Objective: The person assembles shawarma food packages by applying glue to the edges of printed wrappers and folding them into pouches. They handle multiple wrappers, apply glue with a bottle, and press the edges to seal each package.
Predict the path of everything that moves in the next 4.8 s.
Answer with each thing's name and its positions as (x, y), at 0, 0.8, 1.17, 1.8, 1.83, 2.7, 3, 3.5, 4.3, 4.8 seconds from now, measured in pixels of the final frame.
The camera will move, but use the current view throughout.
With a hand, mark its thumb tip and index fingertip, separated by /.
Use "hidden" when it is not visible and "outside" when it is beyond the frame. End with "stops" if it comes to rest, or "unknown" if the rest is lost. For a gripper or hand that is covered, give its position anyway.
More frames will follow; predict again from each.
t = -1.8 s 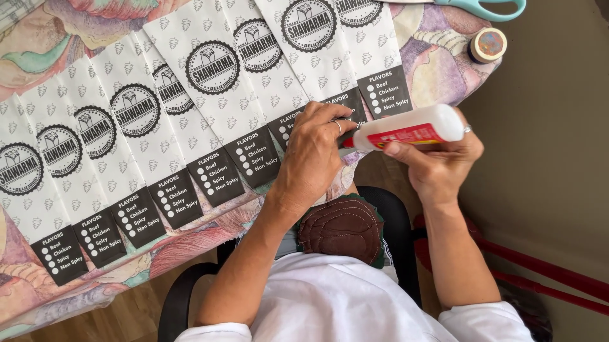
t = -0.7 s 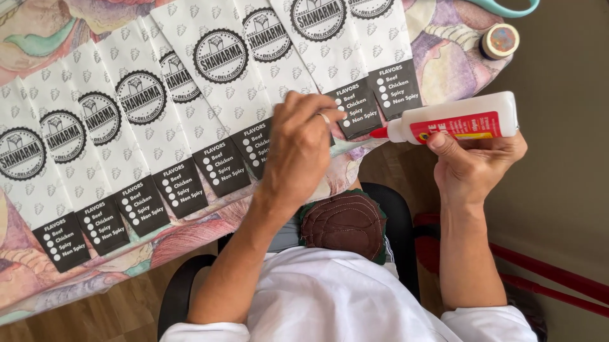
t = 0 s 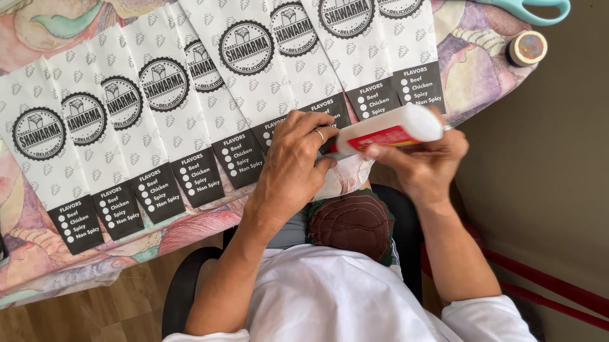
white glue bottle with red label: (386, 132) (420, 130) (391, 133) (431, 127) (434, 126) (332, 152) (372, 141) (387, 139) (361, 148) (397, 141)
left hand: (334, 162)/(338, 129) (337, 147)/(338, 130) (313, 136)/(335, 128) (313, 142)/(336, 128) (313, 142)/(337, 128) (292, 185)/(291, 153) (290, 181)/(292, 151) (299, 170)/(292, 154) (277, 158)/(294, 154) (278, 153)/(295, 146)
right hand: (366, 149)/(395, 139) (397, 142)/(419, 137) (373, 147)/(399, 135) (411, 137)/(433, 129) (414, 137)/(437, 133) (325, 173)/(344, 147) (358, 160)/(378, 136) (371, 159)/(393, 134) (343, 165)/(363, 142) (379, 157)/(407, 153)

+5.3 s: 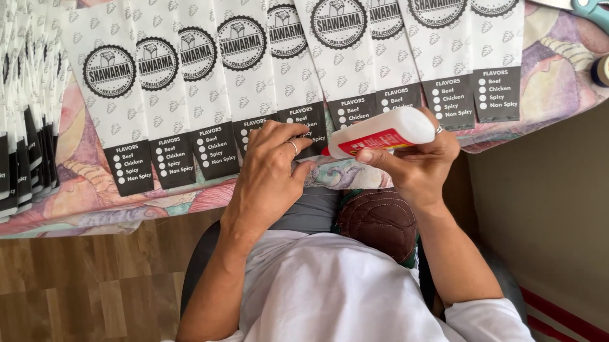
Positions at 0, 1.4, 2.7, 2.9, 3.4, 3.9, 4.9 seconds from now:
white glue bottle with red label: (380, 135) (360, 138) (382, 140) (344, 137) (296, 145) (297, 148) (330, 145)
left hand: (311, 163)/(311, 142) (295, 143)/(308, 143) (258, 148)/(261, 137) (266, 163)/(265, 141) (261, 177)/(259, 143) (266, 180)/(259, 142) (228, 169)/(257, 142)
right hand: (359, 152)/(387, 146) (351, 156)/(372, 130) (363, 153)/(395, 160) (323, 156)/(347, 136) (281, 168)/(298, 151) (281, 170)/(300, 158) (311, 161)/(337, 156)

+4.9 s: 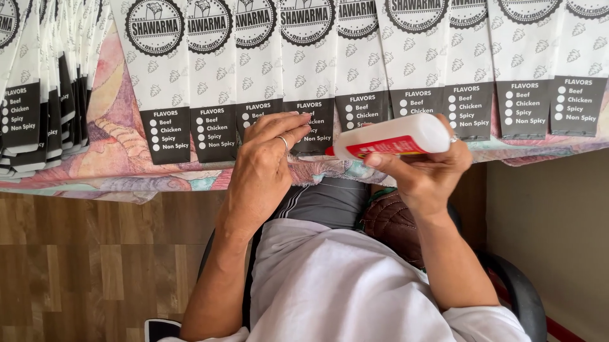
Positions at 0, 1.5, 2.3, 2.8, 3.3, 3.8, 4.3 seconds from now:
white glue bottle with red label: (390, 139) (334, 133) (319, 137) (328, 135) (344, 135) (267, 136) (250, 138)
left hand: (274, 150)/(311, 126) (255, 163)/(261, 136) (256, 153)/(260, 132) (243, 152)/(261, 132) (233, 146)/(261, 137) (206, 156)/(207, 139) (203, 169)/(203, 140)
right hand: (367, 154)/(396, 152) (314, 153)/(338, 143) (298, 160)/(327, 153) (306, 155)/(330, 144) (323, 153)/(349, 145) (247, 162)/(278, 155) (231, 163)/(246, 142)

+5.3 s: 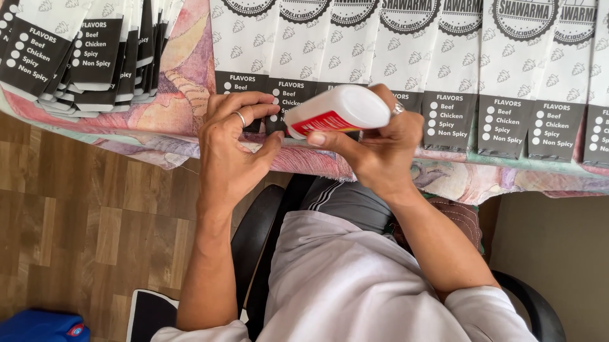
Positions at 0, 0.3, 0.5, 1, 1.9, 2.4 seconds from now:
white glue bottle with red label: (335, 113) (356, 118) (329, 111) (375, 110) (271, 96) (261, 92)
left hand: (274, 131)/(279, 110) (263, 129)/(280, 109) (262, 128)/(280, 108) (245, 115)/(268, 94) (219, 141)/(226, 103) (225, 134)/(225, 103)
right hand: (311, 136)/(338, 125) (332, 141)/(359, 135) (303, 134)/(334, 127) (348, 131)/(381, 122) (250, 122)/(268, 98) (236, 117)/(268, 107)

